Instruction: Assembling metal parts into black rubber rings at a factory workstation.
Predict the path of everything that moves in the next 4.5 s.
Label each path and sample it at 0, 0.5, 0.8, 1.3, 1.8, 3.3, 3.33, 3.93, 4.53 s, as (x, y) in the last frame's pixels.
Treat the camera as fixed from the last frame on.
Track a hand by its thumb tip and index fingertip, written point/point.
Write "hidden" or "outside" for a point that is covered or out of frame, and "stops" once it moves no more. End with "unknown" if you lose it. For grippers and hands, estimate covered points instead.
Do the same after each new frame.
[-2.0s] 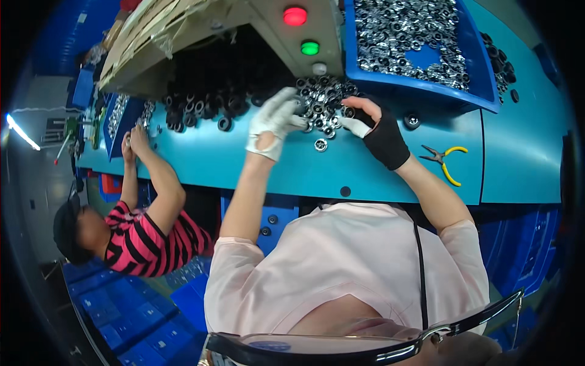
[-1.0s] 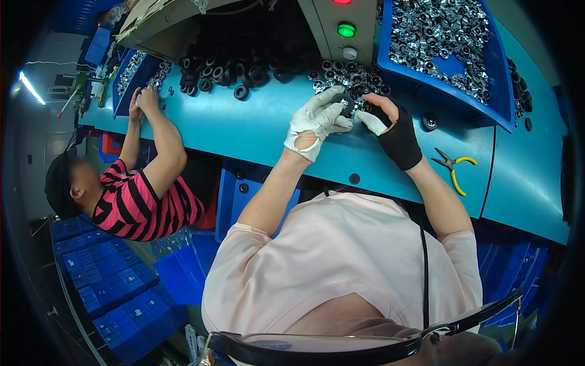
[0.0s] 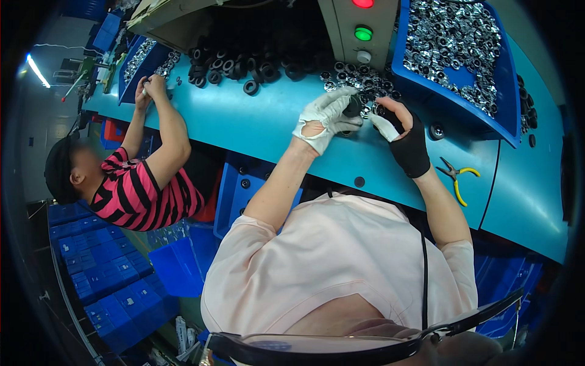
black rubber ring: (352, 105) (362, 107) (363, 108) (370, 113) (374, 124) (366, 117) (366, 118) (365, 114) (366, 119)
chrome metal hub: (379, 110) (376, 111) (372, 113) (371, 115) hidden hidden hidden (365, 114) (363, 120)
left hand: (347, 102)/(358, 92) (362, 119)/(357, 97) (363, 119)/(359, 97) (373, 124)/(368, 103) (376, 131)/(371, 120) (366, 114)/(364, 113) (368, 116)/(365, 115) (350, 99)/(363, 106) (353, 107)/(364, 114)
right hand: (374, 122)/(377, 102) (374, 124)/(377, 102) (372, 129)/(373, 103) (370, 128)/(377, 99) (375, 135)/(375, 118) (360, 133)/(364, 99) (360, 135)/(364, 99) (362, 130)/(363, 100) (360, 134)/(361, 105)

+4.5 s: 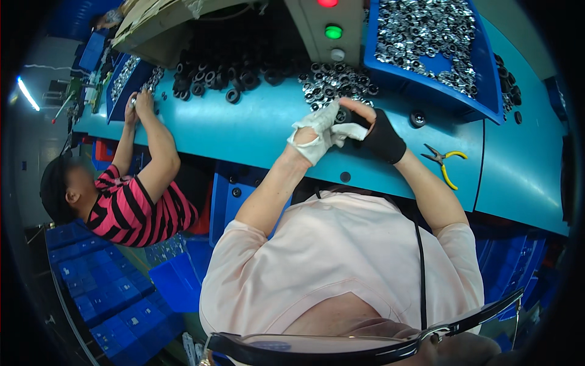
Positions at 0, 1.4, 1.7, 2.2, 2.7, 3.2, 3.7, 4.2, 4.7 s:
black rubber ring: hidden hidden hidden hidden (334, 100) (340, 102) (334, 105) (336, 104) (347, 106)
left hand: (330, 105)/(341, 110) (281, 20)/(278, 15) (277, 17)/(273, 10) (269, 35)/(265, 29) (335, 103)/(332, 90) (330, 96)/(341, 92) (318, 92)/(342, 97) (323, 93)/(340, 96) (354, 112)/(351, 99)
right hand: (340, 130)/(337, 102) (363, 106)/(360, 88) (360, 105)/(364, 90) (353, 104)/(355, 89) (350, 113)/(353, 92) (350, 118)/(349, 98) (355, 110)/(359, 92) (348, 116)/(351, 98) (352, 119)/(357, 100)

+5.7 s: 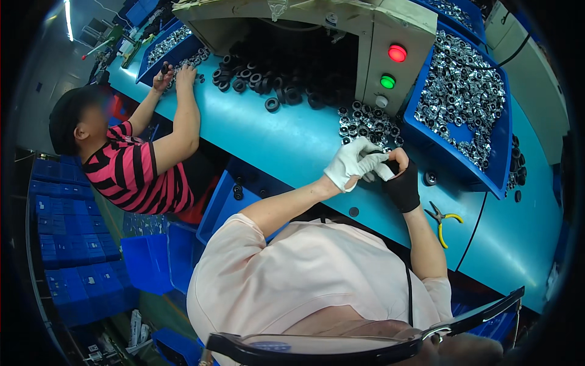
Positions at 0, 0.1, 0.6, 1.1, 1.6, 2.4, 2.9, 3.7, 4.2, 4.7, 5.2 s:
left hand: (381, 158)/(380, 153) (383, 157)/(381, 149) (369, 146)/(375, 147) (378, 153)/(373, 142) (371, 139)/(374, 140) (243, 190)/(238, 189) (324, 46)/(327, 37) (323, 42)/(321, 35) (362, 145)/(359, 137) (360, 144)/(360, 133) (350, 133)/(364, 140)
right hand: (377, 165)/(385, 161) (376, 163)/(384, 159) (379, 152)/(378, 148) (383, 154)/(376, 143) (391, 145)/(384, 137) (395, 155)/(394, 139) (380, 159)/(384, 134) (383, 146)/(390, 129) (372, 159)/(379, 143) stops

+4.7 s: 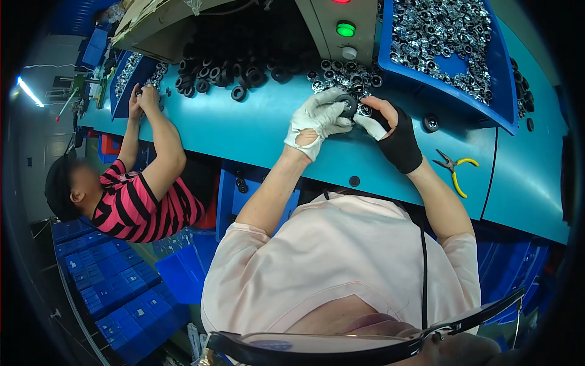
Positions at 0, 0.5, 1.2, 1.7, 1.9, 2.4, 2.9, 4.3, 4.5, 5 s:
black rubber ring: (346, 105) (343, 107) (342, 110) (345, 108) (343, 107) (343, 108) (348, 115) (350, 117) (348, 115) (341, 120)
chrome metal hub: (366, 110) (367, 108) (365, 108) (360, 111) (362, 110) (361, 111) (362, 113) hidden hidden (342, 120)
left hand: (341, 107)/(339, 94) (326, 99)/(345, 102) (323, 101)/(342, 101) (342, 112)/(341, 93) (348, 122)/(330, 82) (348, 125)/(328, 83) (331, 105)/(347, 113) (356, 122)/(353, 111) (352, 118)/(349, 104) (352, 123)/(345, 111)
right hand: (361, 124)/(364, 102) (361, 122)/(364, 101) (362, 120)/(363, 100) (358, 124)/(359, 104) (361, 122)/(359, 103) (361, 123)/(359, 103) (359, 125)/(361, 106) (350, 134)/(357, 121) (350, 133)/(351, 115) (356, 138)/(344, 112)

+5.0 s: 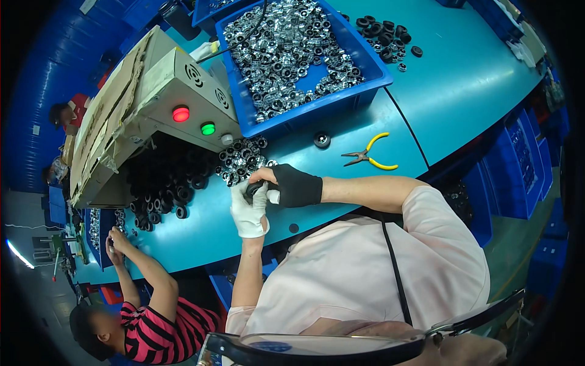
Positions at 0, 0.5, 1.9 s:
black rubber ring: (254, 191) (264, 174) (259, 178)
chrome metal hub: (255, 191) (265, 174) (259, 180)
left hand: (264, 188)/(254, 182) (272, 185)/(262, 167) (249, 173)/(258, 172)
right hand: (273, 197)/(251, 185) (263, 168)/(261, 165) (266, 176)/(258, 168)

